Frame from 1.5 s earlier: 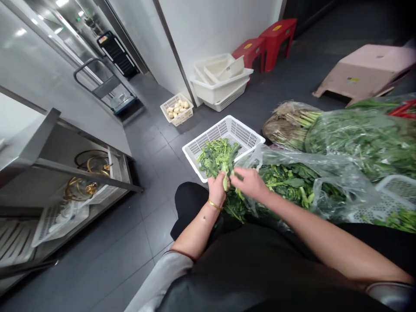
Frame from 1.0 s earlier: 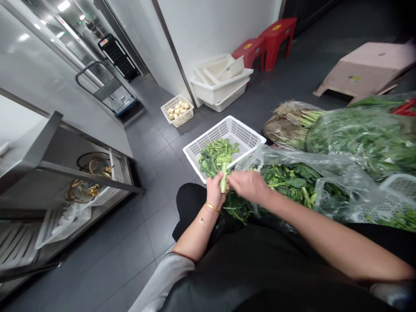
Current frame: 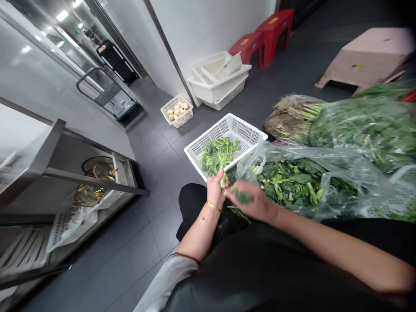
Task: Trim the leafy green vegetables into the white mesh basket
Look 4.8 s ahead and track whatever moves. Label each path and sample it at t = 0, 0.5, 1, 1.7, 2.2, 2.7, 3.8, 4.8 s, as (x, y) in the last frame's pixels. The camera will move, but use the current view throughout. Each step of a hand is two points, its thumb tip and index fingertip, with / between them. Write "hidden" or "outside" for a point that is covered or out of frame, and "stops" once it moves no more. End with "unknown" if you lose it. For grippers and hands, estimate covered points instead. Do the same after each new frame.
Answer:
leafy green stalk with pale stem: (223, 172) (228, 176) (228, 175) (233, 168) hidden hidden hidden hidden
slender leafy green stalk: hidden hidden hidden hidden (209, 148) (236, 162) (237, 164) (259, 165)
left hand: (222, 167)/(223, 176) (226, 174)/(230, 183) (226, 174)/(233, 183) (230, 167)/(237, 176) (213, 149)/(213, 154) (226, 155)/(245, 171) (231, 168)/(229, 177) (251, 183)/(245, 186)
right hand: (227, 193)/(233, 196) (230, 174)/(237, 184) (231, 168)/(239, 177) (250, 172)/(257, 176) unknown

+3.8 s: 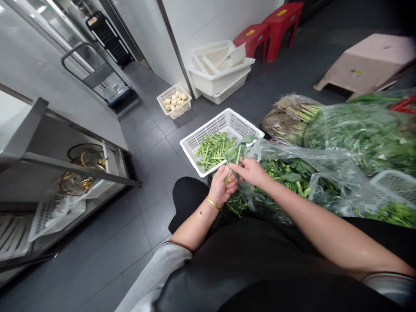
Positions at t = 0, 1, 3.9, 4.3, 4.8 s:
slender leafy green stalk: (235, 161) (258, 164) hidden hidden hidden
small leafy green stalk: hidden hidden (224, 178) (241, 165) (237, 168)
left hand: (230, 165)/(227, 174) (246, 181)/(240, 184) (224, 174)/(223, 174) (241, 174)/(237, 175) (232, 172)/(234, 182)
right hand: (229, 168)/(234, 172) (257, 162)/(257, 164) (257, 204)/(253, 204) (236, 166)/(242, 172) (233, 177)/(238, 176)

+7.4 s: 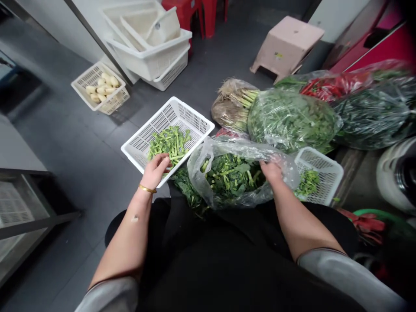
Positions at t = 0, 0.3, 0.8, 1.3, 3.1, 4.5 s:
large leafy green stalk: hidden hidden hidden (240, 223) hidden (165, 201)
left hand: (169, 159)/(169, 157) (185, 159)/(184, 156) (199, 177)/(199, 173) (234, 199)/(230, 177) unknown

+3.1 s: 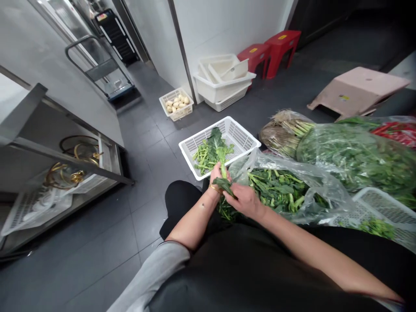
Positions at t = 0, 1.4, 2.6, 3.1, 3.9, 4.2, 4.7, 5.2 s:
thick-stemmed leafy green stalk: hidden hidden hidden hidden (226, 180) (218, 178) (230, 172) (230, 181)
right hand: (229, 189)/(234, 195) (229, 193)/(233, 197) (240, 192)/(242, 193) (262, 184)/(267, 189) (224, 181)/(230, 189) (229, 209)/(239, 210) (232, 174)/(233, 181) (231, 178)/(234, 183)

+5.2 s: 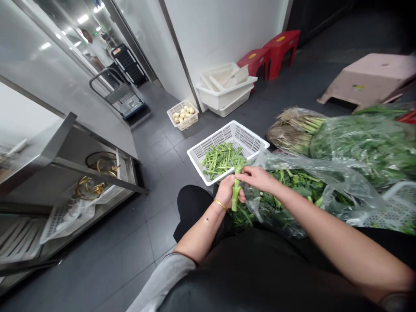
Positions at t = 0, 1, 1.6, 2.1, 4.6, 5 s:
thick green stem piece: hidden hidden hidden hidden (301, 172) (251, 206)
left hand: (235, 175)/(237, 181) (231, 177)/(237, 185) (231, 174)/(236, 184) (242, 178)/(244, 184) (269, 176)/(274, 191) (252, 185)/(259, 192)
right hand: (237, 180)/(241, 186) (235, 181)/(238, 185) (237, 191)/(245, 196) (242, 179)/(250, 184) (297, 174)/(294, 173) (255, 195)/(238, 182)

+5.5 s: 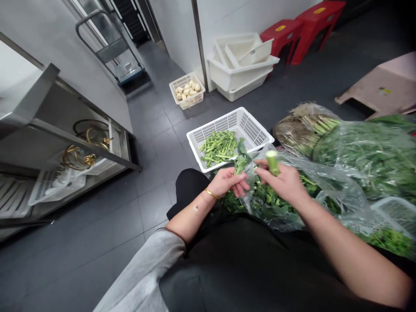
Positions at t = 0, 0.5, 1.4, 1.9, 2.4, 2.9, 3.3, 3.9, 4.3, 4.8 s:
thick green stem piece: (273, 163) (239, 181) (251, 159) (253, 117) hidden hidden hidden hidden hidden hidden
thin leafy green sprig: (241, 163) (233, 163) (235, 164) (237, 126) hidden hidden hidden hidden hidden hidden
broad-leaved green stalk: hidden hidden hidden hidden hidden (251, 160) (246, 162) (236, 160) (244, 166) (244, 170)
left hand: (244, 176)/(245, 180) (233, 164)/(235, 173) (234, 168)/(228, 172) (248, 189)/(241, 184) (255, 176)/(252, 179) (244, 164)/(248, 174) (242, 167)/(247, 178) (235, 165)/(238, 175) (240, 170)/(240, 180) (242, 171)/(245, 178)
right hand: (257, 170)/(257, 169) (242, 179)/(245, 184) (236, 170)/(240, 170) (252, 127)/(257, 126) (270, 166)/(265, 164) (248, 184)/(247, 188) (244, 167)/(250, 177) (241, 189)/(240, 191) (244, 177)/(244, 180) (241, 168)/(247, 177)

